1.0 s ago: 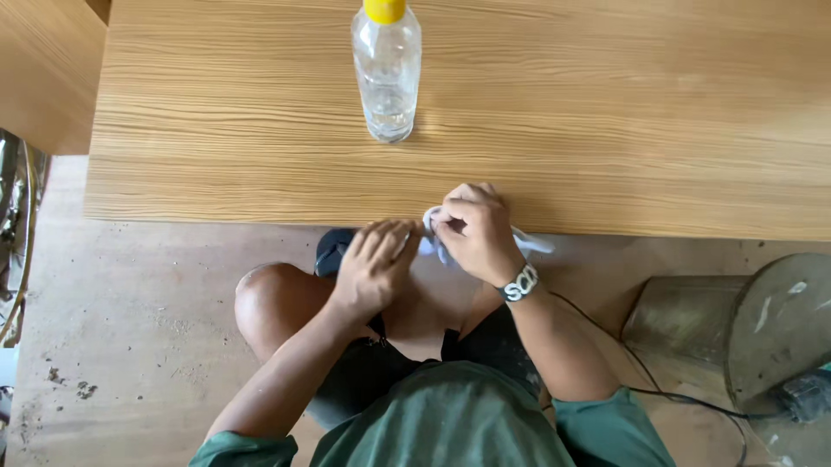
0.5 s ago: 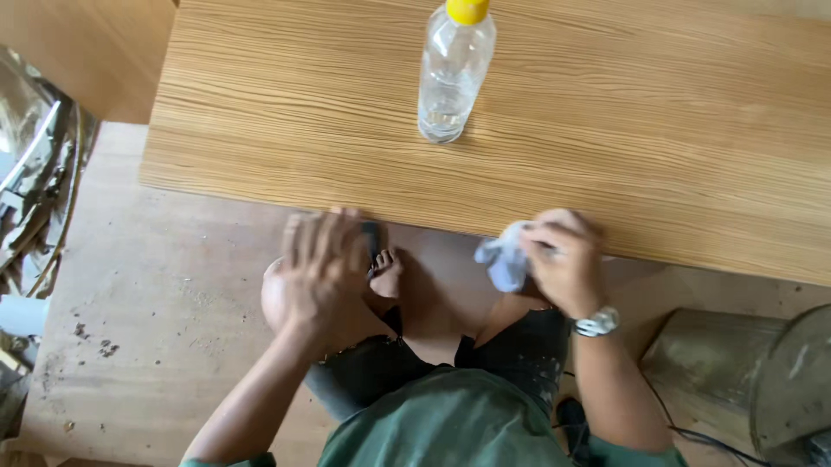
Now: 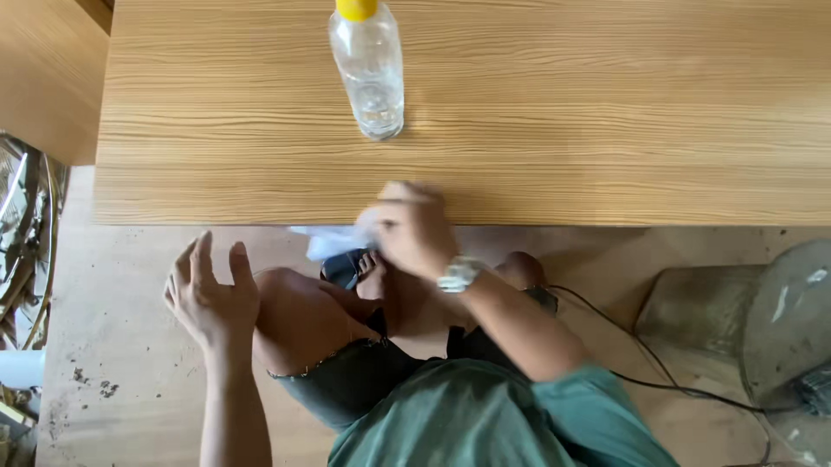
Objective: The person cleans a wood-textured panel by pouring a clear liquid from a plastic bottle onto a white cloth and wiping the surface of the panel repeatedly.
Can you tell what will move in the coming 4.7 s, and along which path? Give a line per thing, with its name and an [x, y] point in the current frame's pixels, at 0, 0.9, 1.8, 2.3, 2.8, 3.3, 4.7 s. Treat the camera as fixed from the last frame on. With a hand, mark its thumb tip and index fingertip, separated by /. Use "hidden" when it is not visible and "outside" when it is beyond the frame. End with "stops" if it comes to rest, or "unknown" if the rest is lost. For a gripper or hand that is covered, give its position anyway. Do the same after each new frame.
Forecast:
white cloth: [345, 237] [322, 239] [679, 235] [647, 247] [803, 243] [644, 248] [503, 240]
left hand: [239, 244]/[206, 232] [342, 215]/[328, 191] [504, 222]/[520, 200] [522, 229]/[543, 160] [460, 229]/[473, 151] [500, 226]/[491, 130] [371, 246]/[305, 199]
right hand: [377, 219]/[385, 229] [347, 217]/[353, 220] [683, 216]/[683, 220] [735, 223]/[755, 204] outside [687, 221]/[677, 241] [501, 216]/[498, 218]

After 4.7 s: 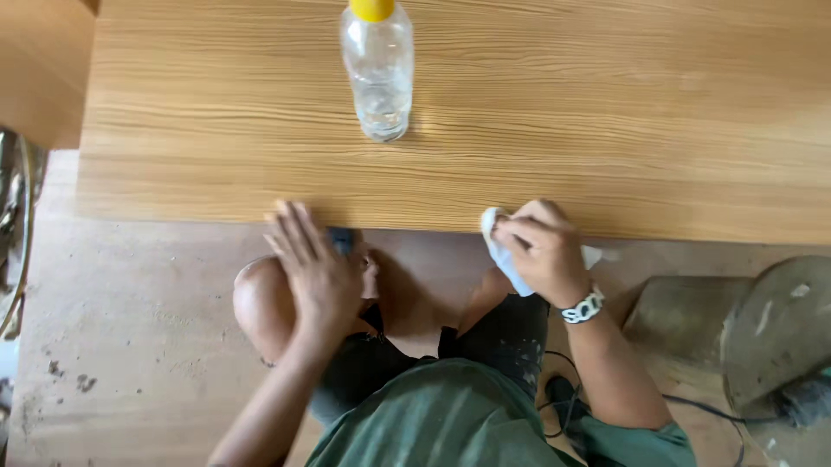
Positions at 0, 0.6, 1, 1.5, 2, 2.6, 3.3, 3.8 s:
white cloth: [504, 250] [483, 253] [437, 240] [477, 255] [706, 288] [453, 258] [553, 261] [592, 251]
left hand: [370, 250]/[305, 201] [372, 261]/[370, 228] [295, 240]/[240, 214] [451, 262]/[432, 230] [538, 271]/[537, 234] [404, 253]/[394, 223] [514, 270]/[523, 245] [431, 263]/[452, 231]
right hand: [503, 225]/[500, 228] [490, 229]/[488, 227] [431, 230]/[448, 245] [489, 233]/[495, 239] [615, 240]/[615, 244] [462, 234]/[470, 241] [553, 231]/[553, 225] [500, 232]/[488, 227]

